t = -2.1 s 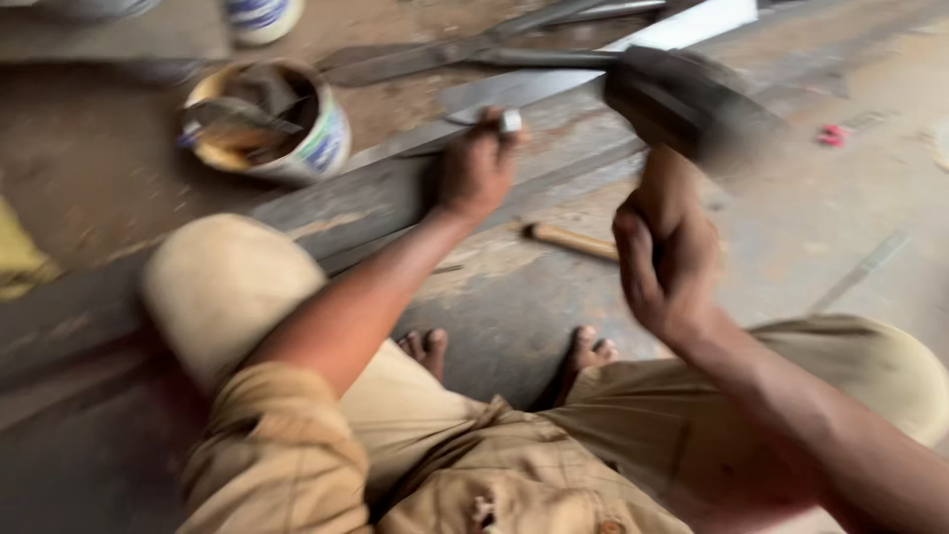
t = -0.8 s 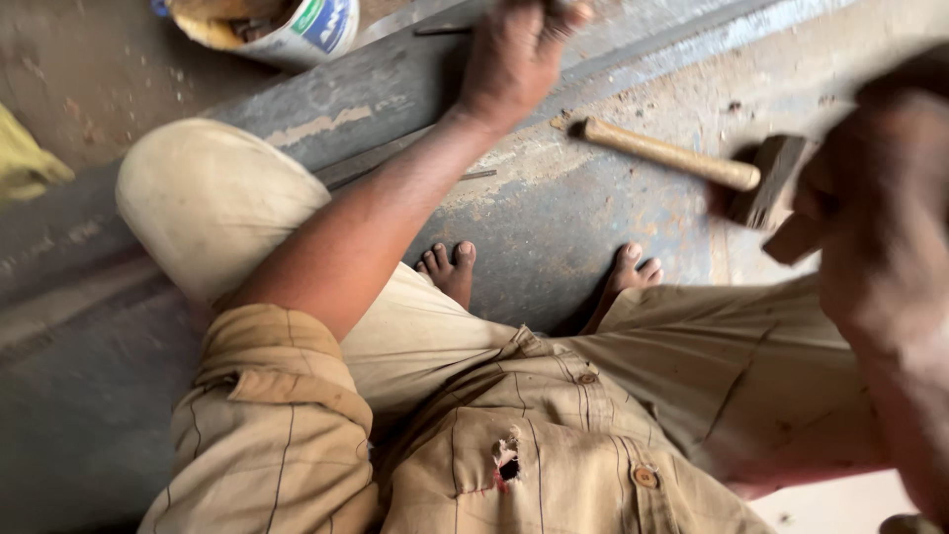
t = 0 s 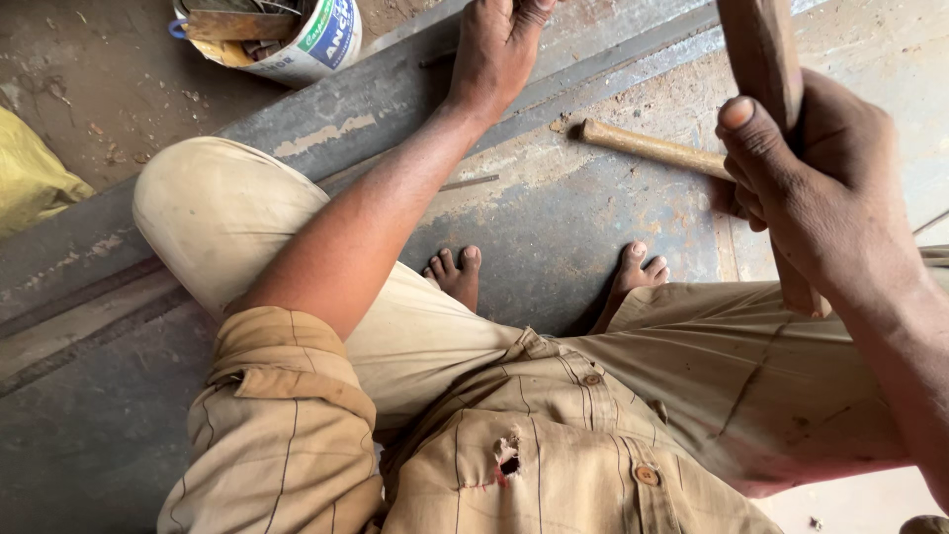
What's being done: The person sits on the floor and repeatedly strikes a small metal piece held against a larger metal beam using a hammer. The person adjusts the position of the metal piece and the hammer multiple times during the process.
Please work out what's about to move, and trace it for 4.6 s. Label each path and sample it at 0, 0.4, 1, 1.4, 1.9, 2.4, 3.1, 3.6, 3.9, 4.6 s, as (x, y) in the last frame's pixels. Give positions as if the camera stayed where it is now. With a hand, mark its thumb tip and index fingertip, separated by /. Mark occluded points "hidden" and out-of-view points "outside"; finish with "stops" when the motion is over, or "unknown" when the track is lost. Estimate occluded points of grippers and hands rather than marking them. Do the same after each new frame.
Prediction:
steel hammer with wooden handle: (765, 74) (892, 139) (843, 32) (824, 48) (883, 130) (879, 41) (891, 158) (786, 60) (808, 60) (869, 69)
short steel chisel: (546, 6) outside outside outside outside outside (543, 1) outside outside (529, 11)
left hand: outside/(544, 11) (567, 6)/outside outside/(554, 2) (554, 8)/(551, 15) (575, 20)/(567, 4) unknown
right hand: (737, 118)/(746, 153) (838, 113)/(805, 133) (769, 91)/(763, 113) (803, 90)/(771, 115) (844, 109)/(811, 111) (822, 73)/(777, 114) (871, 110)/(806, 111) (734, 111)/(725, 125) (776, 96)/(756, 117) (869, 58)/(808, 111)

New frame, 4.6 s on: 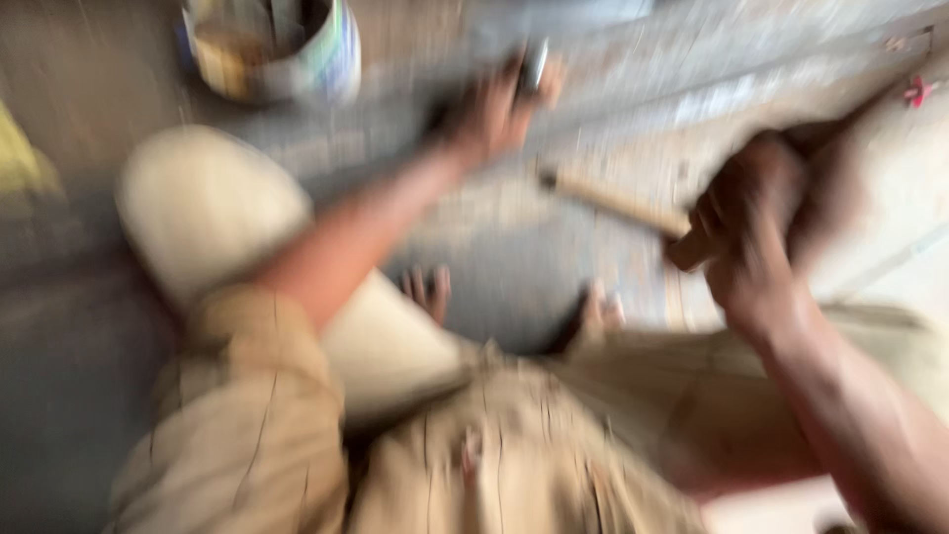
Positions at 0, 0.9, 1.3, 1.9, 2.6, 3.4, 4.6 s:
steel hammer with wooden handle: (771, 171) (743, 121) (736, 134) (727, 153) (718, 171) (711, 163) (809, 143)
short steel chisel: (531, 74) (528, 42) outside (818, 211) (557, 13) (503, 39) (523, 38)
left hand: (560, 89)/(554, 73) (553, 49)/(551, 58) outside/(619, 30) (763, 238)/(758, 303) outside (524, 39)/(525, 46) (545, 63)/(544, 38)
right hand: (769, 164)/(732, 194) (730, 141)/(711, 190) (722, 144)/(707, 192) (815, 301)/(756, 313) (697, 174)/(684, 216) (705, 164)/(689, 205) (790, 176)/(752, 166)

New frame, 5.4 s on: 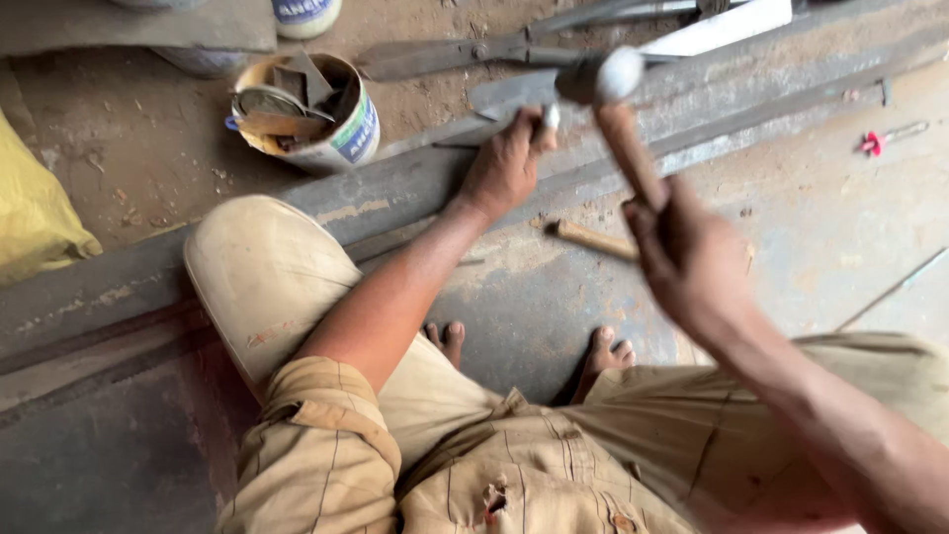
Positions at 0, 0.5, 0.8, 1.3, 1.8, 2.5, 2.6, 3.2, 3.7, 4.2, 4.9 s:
steel hammer with wooden handle: (641, 171) (697, 183) (831, 202) (676, 177) (694, 201) (692, 207) (692, 203) (674, 195) (693, 224) (671, 229) (658, 227)
short steel chisel: (546, 125) (511, 110) (530, 128) (526, 114) (504, 100) (518, 115) (519, 118) (564, 137) (580, 138) (586, 158) (583, 159)
left hand: (544, 129)/(541, 121) (529, 123)/(524, 119) (539, 138)/(535, 134) (538, 129)/(531, 124) (522, 114)/(524, 110) (533, 132)/(532, 127) (533, 135)/(534, 128) (562, 147)/(562, 135) (576, 161)/(579, 147) (587, 177)/(578, 162) (585, 175)/(578, 159)
right hand: (647, 217)/(656, 227) (683, 216)/(683, 234) (742, 211)/(716, 203) (657, 216)/(656, 218) (668, 213)/(671, 248) (670, 224)/(669, 255) (675, 223)/(672, 252) (683, 235)/(683, 243) (693, 240)/(690, 269) (665, 238)/(656, 264) (654, 228)/(646, 250)

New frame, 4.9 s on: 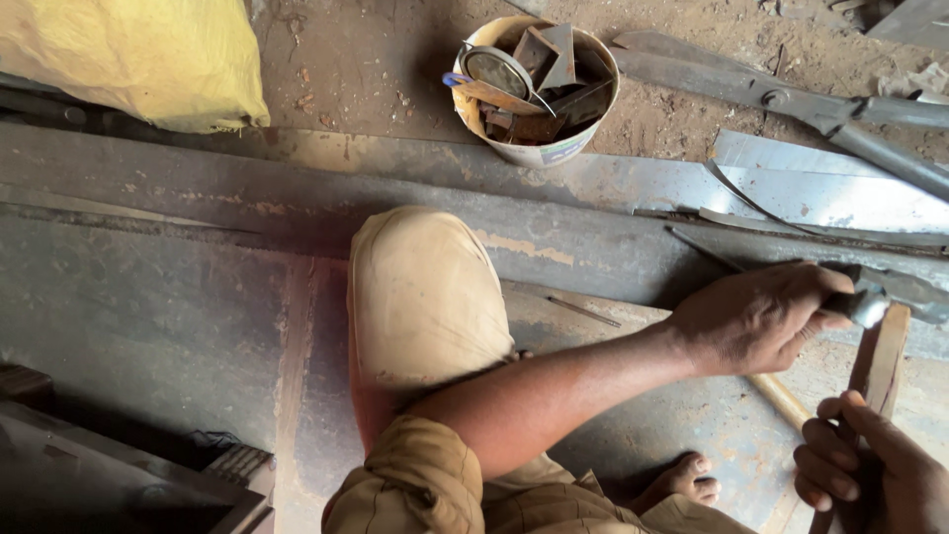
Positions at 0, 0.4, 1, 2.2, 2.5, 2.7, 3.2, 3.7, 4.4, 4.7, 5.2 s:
steel hammer with wooden handle: (869, 403) (865, 404) (848, 407) outside outside outside outside outside outside outside outside
short steel chisel: (848, 304) (833, 265) (805, 189) (789, 239) (801, 241) (836, 241) (846, 234) (818, 225) (825, 225) (814, 216) (823, 242)
left hand: (838, 323)/(840, 299) (827, 298)/(829, 258) (820, 212)/(817, 197) (817, 250)/(803, 246) (822, 265)/(805, 251) (836, 269)/(817, 239) (843, 257)/(827, 235) (831, 265)/(817, 238) (828, 259)/(818, 239) (826, 250)/(815, 232) (835, 277)/(815, 257)
right hand: (862, 401)/(832, 416) (864, 387)/(824, 396) (863, 389)/(828, 393) outside outside outside outside outside outside outside outside

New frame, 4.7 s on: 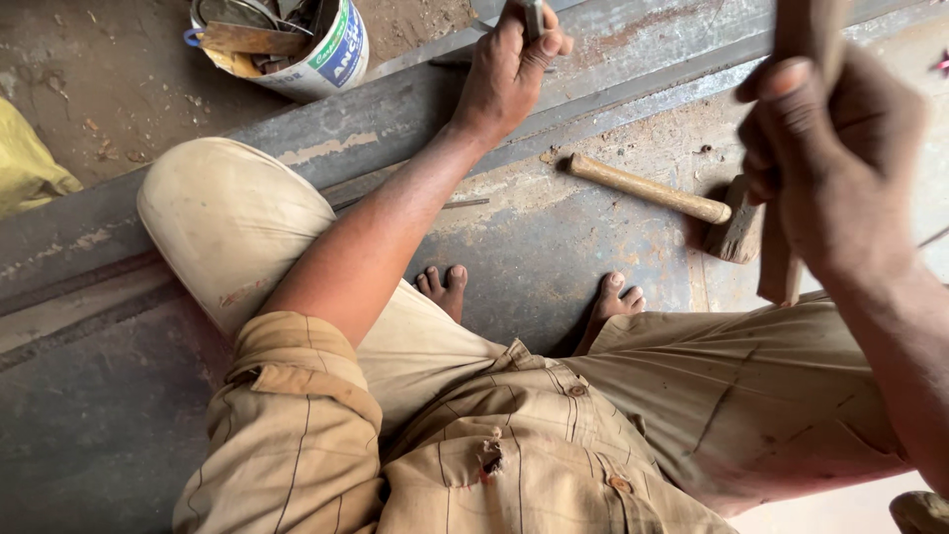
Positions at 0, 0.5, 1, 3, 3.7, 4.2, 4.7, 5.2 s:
steel hammer with wooden handle: (805, 67) (867, 124) (784, 73) (621, 215) (608, 219) (623, 235) (657, 223) (671, 211)
short steel chisel: (532, 21) (546, 36) (538, 42) (470, 3) (444, 46) (467, 44) outside (510, 10)
left hand: (549, 39)/(550, 38) (563, 56)/(557, 56) (554, 45)/(552, 49) (499, 35)/(496, 28) (485, 66)/(466, 67) (491, 66)/(468, 59) outside (543, 25)/(538, 21)
right hand: (798, 102)/(762, 130) (874, 139)/(832, 137) (745, 104)/(727, 127) (594, 171)/(587, 219) (582, 178)/(576, 220) (591, 181)/(592, 223) (637, 180)/(631, 219) (656, 156)/(645, 208)

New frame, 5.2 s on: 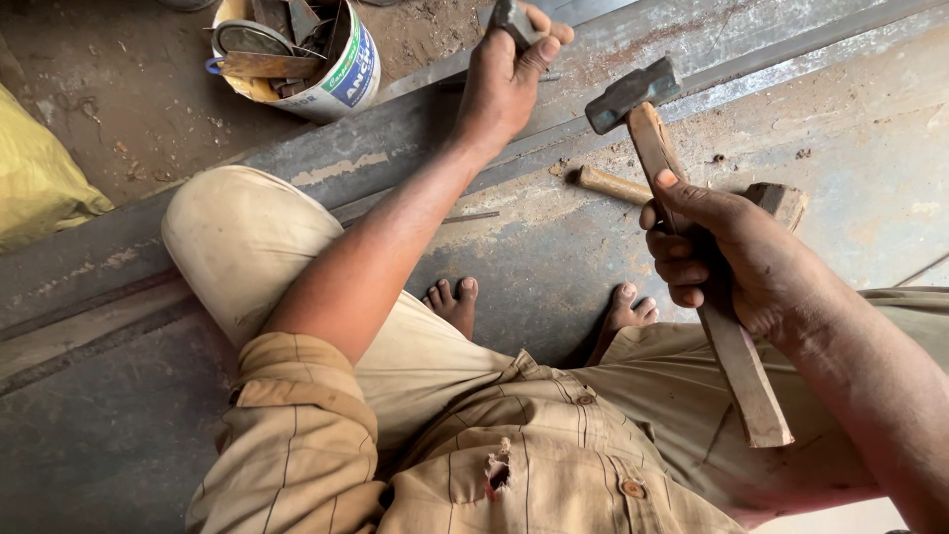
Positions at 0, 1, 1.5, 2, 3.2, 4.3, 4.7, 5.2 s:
steel hammer with wooden handle: (687, 230) outside (651, 146) (708, 179) (705, 158) (707, 165) (698, 170) (697, 173)
short steel chisel: (519, 30) (576, 45) (546, 48) (516, 51) (489, 52) (489, 76) (479, 87) (498, 80)
thin metal rod: (500, 83) (500, 83) hidden hidden (505, 65) (479, 60) (470, 79) (486, 94)
left hand: (552, 44)/(547, 39) (591, 59)/(572, 48) (541, 90)/(545, 68) (557, 70)/(541, 75) (497, 33)/(506, 37) (493, 103)/(466, 53) (469, 110)/(459, 67) (507, 105)/(485, 88)
right hand: (669, 174)/(659, 226) outside/(890, 158) (652, 192)/(641, 189) (703, 185)/(667, 194) (681, 172)/(693, 196) (673, 171)/(696, 201) stops

